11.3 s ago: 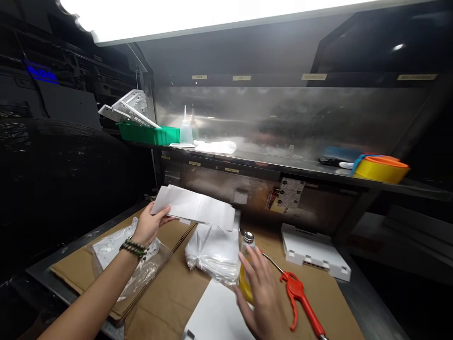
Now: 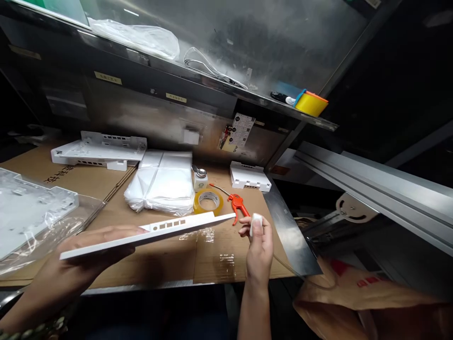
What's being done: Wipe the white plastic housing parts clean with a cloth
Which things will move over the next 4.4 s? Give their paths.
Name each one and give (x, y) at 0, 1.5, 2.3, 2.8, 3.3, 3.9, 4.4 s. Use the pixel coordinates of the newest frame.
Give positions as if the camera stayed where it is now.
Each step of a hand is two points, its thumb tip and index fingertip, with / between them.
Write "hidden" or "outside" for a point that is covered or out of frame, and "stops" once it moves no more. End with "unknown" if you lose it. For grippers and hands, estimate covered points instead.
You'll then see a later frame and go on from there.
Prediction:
white plastic housing with ports: (149, 236) (137, 222) (108, 232) (111, 246) (127, 260) (136, 260) (151, 248)
small white cloth: (256, 224) hidden (194, 229) (210, 218) (210, 203) (136, 214) (179, 203)
left hand: (134, 243)/(133, 237) (98, 209)/(101, 191) (17, 226)/(64, 211) (33, 226)/(74, 214) (50, 236)/(93, 211) (128, 234)/(129, 205) (149, 230)/(147, 201)
right hand: (256, 221)/(250, 219) (104, 296)/(92, 282) (203, 231)/(197, 223) (212, 221)/(208, 215) (213, 206)/(210, 197) (155, 220)/(141, 207) (182, 213)/(177, 201)

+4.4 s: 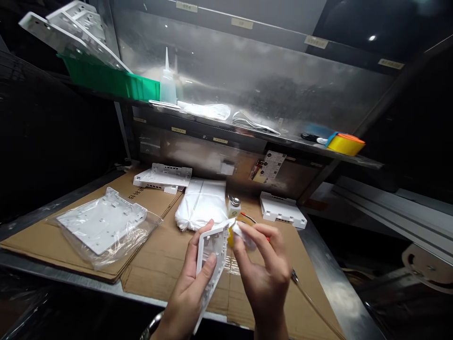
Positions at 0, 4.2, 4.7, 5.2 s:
white plastic housing with ports: (212, 264) hidden hidden (282, 290)

